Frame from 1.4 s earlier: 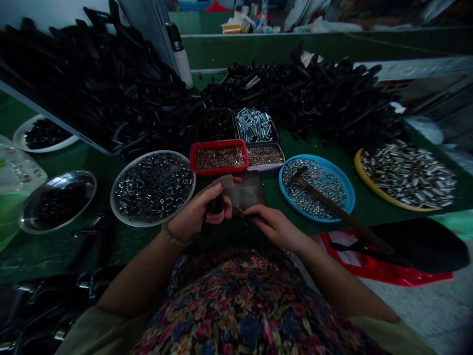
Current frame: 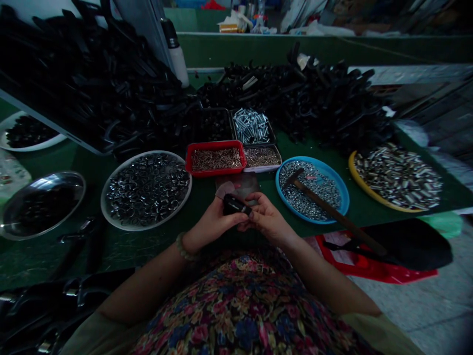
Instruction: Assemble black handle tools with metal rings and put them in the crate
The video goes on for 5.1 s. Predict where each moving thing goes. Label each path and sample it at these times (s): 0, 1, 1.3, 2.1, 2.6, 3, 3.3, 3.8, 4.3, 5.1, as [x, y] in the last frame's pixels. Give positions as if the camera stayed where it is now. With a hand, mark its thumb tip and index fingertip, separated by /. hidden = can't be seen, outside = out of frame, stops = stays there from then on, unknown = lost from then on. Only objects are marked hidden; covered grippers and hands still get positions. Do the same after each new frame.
wooden-handled hammer: [325, 206] [325, 206] [325, 206] [319, 205] [276, 201] [318, 201] [321, 204] stops
black handle body: [233, 205] [238, 197] [238, 198] [239, 197] [240, 197] [239, 191] [228, 174] [232, 185] [231, 192] [235, 191]
shiny metal sleeve: hidden hidden hidden hidden hidden hidden hidden [402, 154] [265, 183] [249, 188]
left hand: [248, 215]/[240, 188] [242, 207]/[240, 186] [242, 207]/[239, 186] [241, 206]/[238, 183] [241, 206]/[237, 182] [242, 194]/[246, 184] [237, 167]/[236, 163] [247, 184]/[230, 169] [240, 182]/[229, 174] [249, 193]/[250, 178]
right hand: [246, 214]/[248, 204] [241, 176]/[237, 175] [246, 186]/[245, 188] [293, 186]/[299, 177] [259, 187]/[254, 184] [297, 187]/[298, 181] [376, 172]/[372, 172] [390, 154]/[401, 152] [265, 188]/[263, 181] [250, 191]/[243, 190]

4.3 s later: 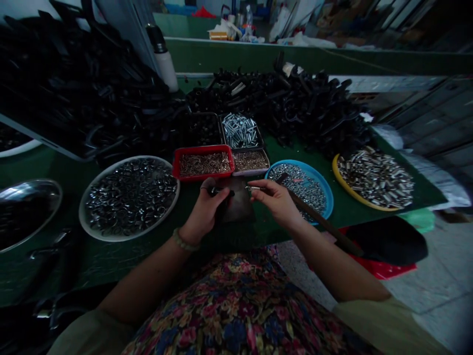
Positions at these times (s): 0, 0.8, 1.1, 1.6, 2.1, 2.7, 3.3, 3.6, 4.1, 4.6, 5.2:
wooden-handled hammer: [310, 212] [310, 212] [310, 212] [310, 212] [310, 212] [310, 212] [310, 212] [310, 212] [310, 212] [310, 212] [300, 213]
black handle body: [220, 196] [224, 196] [222, 189] [218, 192] [224, 198] [226, 201] [219, 207] [219, 207] [219, 207] [225, 209] [223, 209]
black curved lever: hidden hidden hidden [286, 123] [248, 199] [237, 207] [232, 199] [232, 199] [232, 199] [235, 200] [233, 194]
shiny metal sleeve: [252, 187] [236, 192] [222, 176] [223, 185] [228, 190] [231, 193] [228, 206] stops
left hand: [227, 187]/[216, 178] [236, 198]/[237, 183] [231, 180]/[229, 180] [227, 186]/[228, 187] [231, 194]/[231, 193] [231, 202]/[232, 200] [215, 187]/[222, 184] [211, 159]/[214, 159] [220, 178]/[223, 170] [226, 194]/[236, 180] [222, 208]/[229, 198]
right hand: [251, 193]/[249, 186] [236, 196]/[229, 195] [283, 136]/[279, 136] [287, 121]/[283, 119] [241, 182]/[243, 198] [232, 189]/[233, 205] [216, 164]/[216, 165] [222, 163]/[221, 165] [244, 195]/[246, 197] [244, 196]/[244, 198] [283, 197]/[282, 189]

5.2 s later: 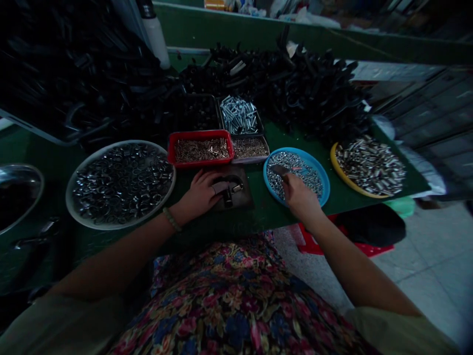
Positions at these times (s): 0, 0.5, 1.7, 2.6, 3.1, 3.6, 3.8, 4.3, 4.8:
wooden-handled hammer: [299, 199] [263, 200] hidden [303, 195] [303, 195] [303, 195] [303, 195] [299, 195] [270, 187]
black curved lever: [233, 180] [232, 181] [236, 198] stops
shiny metal sleeve: [228, 195] [229, 193] [236, 178] [230, 180] stops
left hand: [221, 195]/[228, 185] [220, 194]/[222, 174] [248, 141]/[246, 145] [226, 175]/[227, 176] [226, 190]/[227, 188] [224, 199]/[228, 191] [225, 199]/[228, 193] [226, 200]/[229, 188] [225, 199]/[230, 187]
right hand: [282, 184]/[281, 176] [246, 188]/[241, 180] [252, 146]/[251, 146] [242, 174]/[240, 176] [240, 172]/[239, 173] [236, 176]/[234, 177] [234, 180]/[229, 175] [289, 189]/[287, 176] [258, 183]/[254, 166]

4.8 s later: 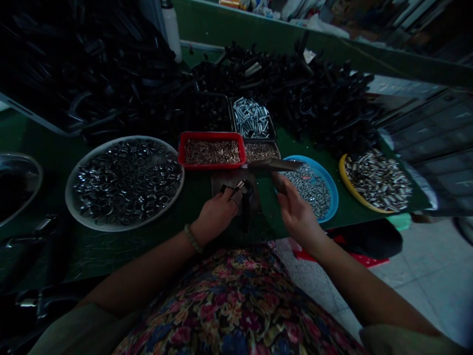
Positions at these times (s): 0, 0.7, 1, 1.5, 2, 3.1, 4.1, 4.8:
wooden-handled hammer: [288, 199] [292, 211] [302, 210] [295, 210] [293, 214] [314, 204] stops
left hand: [235, 206]/[239, 194] [259, 146]/[259, 150] [261, 145]/[260, 148] [240, 186]/[242, 184] [243, 195]/[239, 192] [238, 197]/[238, 193] [234, 196]/[238, 190] [241, 193]/[242, 190]
right hand: [272, 193]/[268, 175] [281, 206]/[277, 184] [294, 204]/[291, 187] [288, 205]/[283, 192] [286, 208]/[280, 197] [311, 174]/[310, 172] [254, 185]/[255, 187] [299, 166]/[297, 162]

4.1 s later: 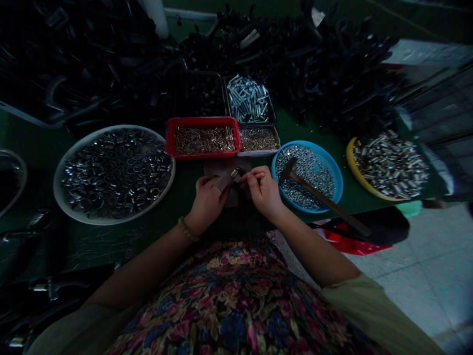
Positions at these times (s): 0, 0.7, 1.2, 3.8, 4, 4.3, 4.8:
black curved lever: [243, 192] [243, 195] [243, 194] [247, 190] [254, 196] [250, 201] [258, 196]
silver bolt with black knob: hidden hidden hidden [217, 188] [218, 188] [212, 184] [219, 178]
shiny metal sleeve: [235, 175] [236, 174] [239, 174] [228, 174] [233, 174] [233, 169] [243, 164]
left hand: [228, 188]/[233, 180] [234, 184]/[236, 181] [237, 183]/[239, 179] unknown
right hand: [248, 175]/[249, 177] [300, 152]/[298, 149] [303, 175]/[302, 167] [236, 190]/[246, 186] [245, 191]/[251, 193] [249, 193]/[247, 199] [256, 185]/[251, 191]

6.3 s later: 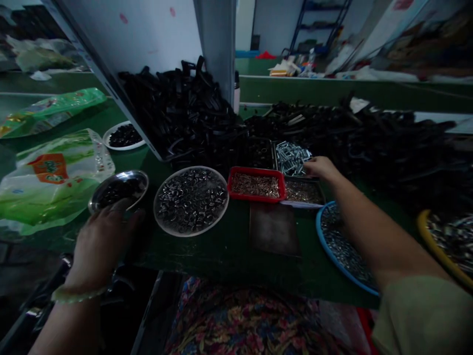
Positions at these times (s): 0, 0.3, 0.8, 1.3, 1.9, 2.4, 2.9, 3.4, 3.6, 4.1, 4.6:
silver bolt: [307, 162] [309, 179] [306, 206] [277, 228] [256, 224] [263, 231] [279, 242] [304, 248] [327, 252] [390, 270] [326, 260]
small black knob: hidden [261, 154] [271, 177] [270, 229] [254, 232] [264, 242] [282, 254] [307, 261] [332, 268] [392, 290] [332, 274]
left hand: [145, 210]/[138, 199] [261, 161]/[262, 161] [274, 177]/[277, 171] [279, 239]/[280, 218] [254, 237]/[258, 228] [209, 203]/[210, 201] [213, 195]/[204, 194] [305, 235]/[298, 218] [340, 261]/[333, 237] [361, 259]/[368, 263] [332, 255]/[325, 247]
right hand: [303, 166]/[306, 167] [306, 181]/[310, 184] [306, 207]/[307, 204] [279, 234]/[269, 226] [260, 234]/[263, 226] [269, 241]/[264, 234] [288, 263]/[276, 253] [311, 271]/[298, 259] [338, 274]/[332, 254] [395, 294]/[391, 279] [340, 278]/[328, 265]

